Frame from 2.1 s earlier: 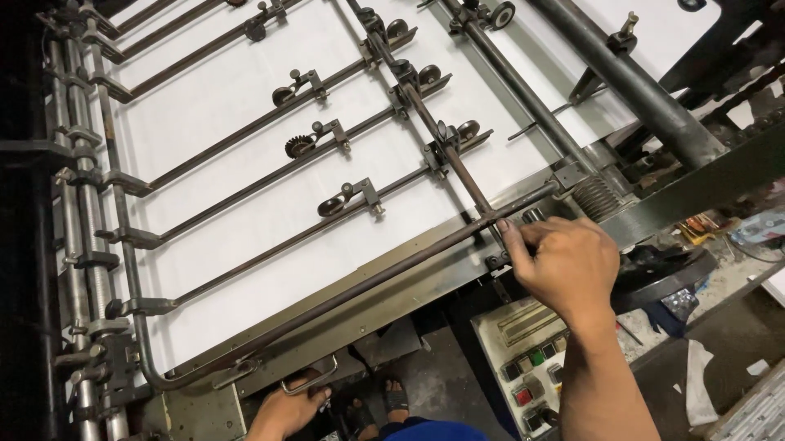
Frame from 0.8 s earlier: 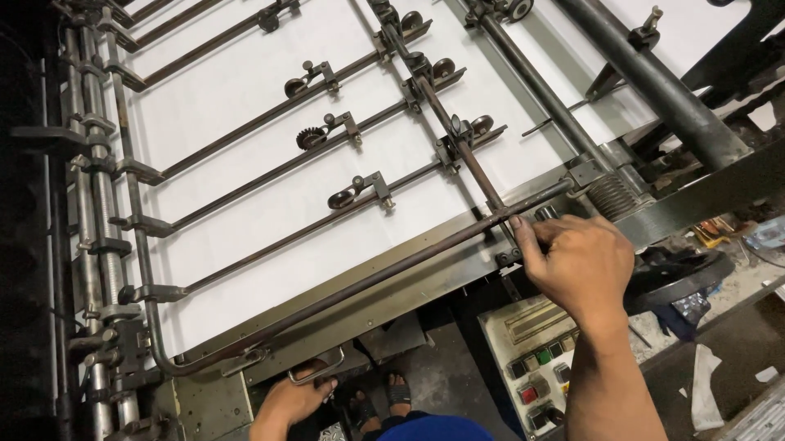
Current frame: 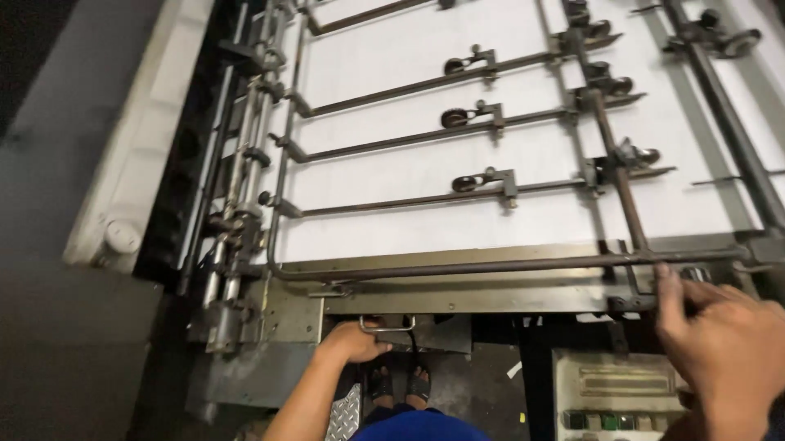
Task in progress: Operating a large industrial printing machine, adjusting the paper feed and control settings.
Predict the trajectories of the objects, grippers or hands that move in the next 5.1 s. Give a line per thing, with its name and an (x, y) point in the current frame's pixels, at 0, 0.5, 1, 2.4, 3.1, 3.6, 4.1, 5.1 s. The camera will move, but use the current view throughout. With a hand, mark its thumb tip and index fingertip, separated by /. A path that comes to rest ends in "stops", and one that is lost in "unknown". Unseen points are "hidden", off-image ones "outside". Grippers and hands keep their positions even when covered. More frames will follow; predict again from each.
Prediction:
left hand: (388, 348)/(382, 335) (393, 355)/(384, 338) (396, 354)/(388, 338) (394, 349)/(386, 333) (396, 351)/(389, 337) (400, 373)/(397, 355) (392, 369)/(386, 350) (380, 359)/(384, 337)
right hand: (678, 288)/(683, 299) (688, 283)/(672, 293) (712, 269)/(693, 278) (668, 261)/(671, 271) (687, 276)/(676, 284) unknown

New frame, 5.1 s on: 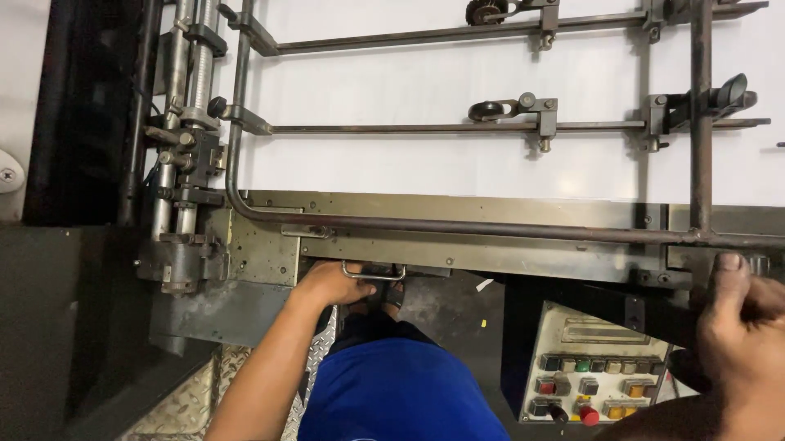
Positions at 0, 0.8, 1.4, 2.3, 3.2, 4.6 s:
left hand: (370, 291)/(374, 267) (376, 273)/(370, 247) (374, 268)/(370, 244) (374, 266)/(371, 241) (366, 258)/(359, 226) (369, 257)/(363, 232)
right hand: (729, 274)/(704, 293) (762, 232)/(757, 263) (779, 228)/(770, 250) (779, 224)/(768, 249) (782, 231)/(765, 253) (783, 252)/(755, 278)

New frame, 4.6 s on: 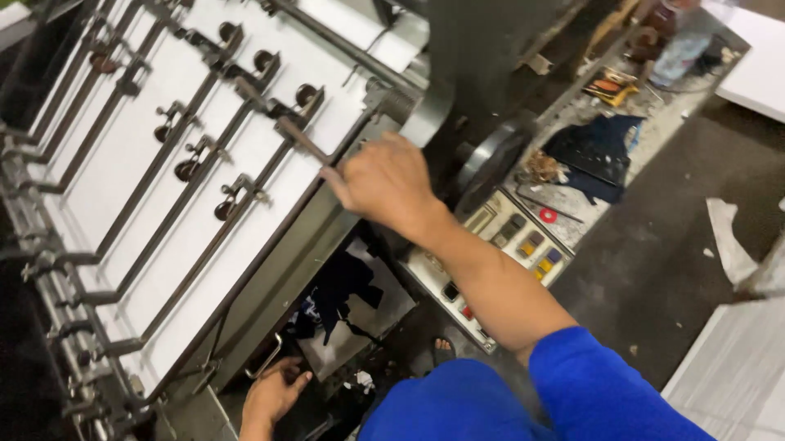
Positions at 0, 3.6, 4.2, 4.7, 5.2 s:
left hand: (308, 375)/(297, 363) (331, 381)/(322, 368) (330, 382)/(321, 367) (328, 386)/(319, 371) (331, 387)/(324, 375)
right hand: (326, 177)/(366, 186) (466, 104)/(473, 112) (401, 144)/(412, 157) (377, 151)/(397, 171) (383, 150)/(400, 162)

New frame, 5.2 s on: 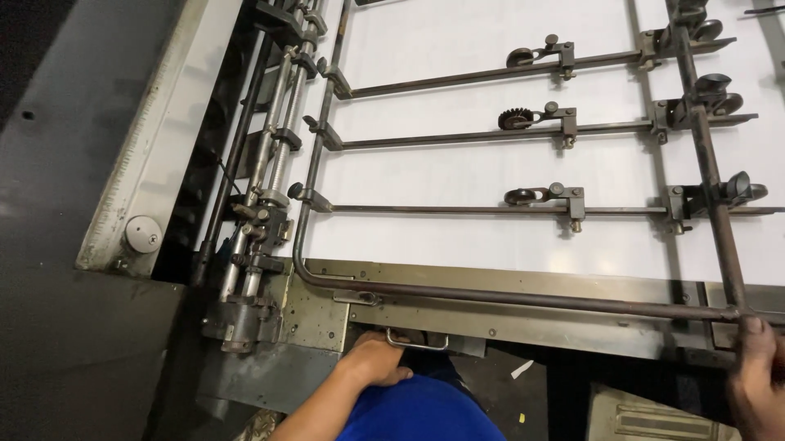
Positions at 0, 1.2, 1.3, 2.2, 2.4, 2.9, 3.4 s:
left hand: (409, 376)/(404, 352) (405, 366)/(401, 333) (403, 363)/(402, 329) (397, 363)/(398, 324) (393, 362)/(390, 325) (402, 366)/(398, 328) (400, 376)/(397, 346)
right hand: (750, 321)/(732, 337) (758, 333)/(772, 359) (765, 320)/(774, 346) (767, 320)/(777, 350) (772, 324)/(778, 352) (757, 320)/(765, 346) (741, 335)/(751, 364)

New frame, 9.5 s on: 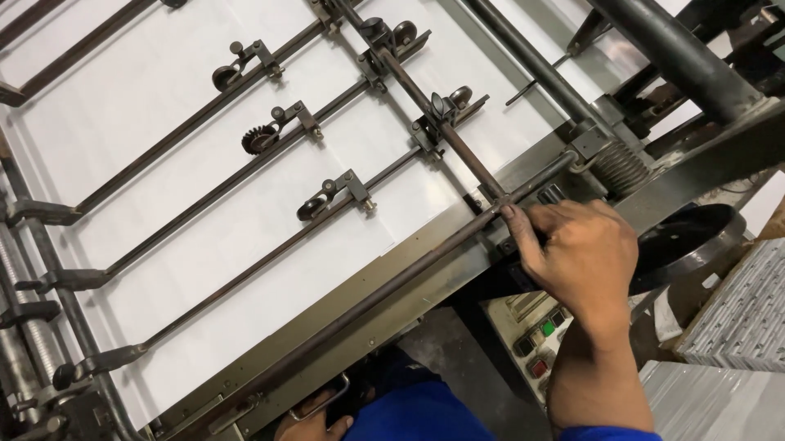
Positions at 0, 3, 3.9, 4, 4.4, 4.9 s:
right hand: (506, 208)/(529, 220) (503, 202)/(525, 210) (499, 195)/(522, 205) (499, 195)/(522, 204) (498, 190)/(523, 206) (493, 190)/(517, 201)

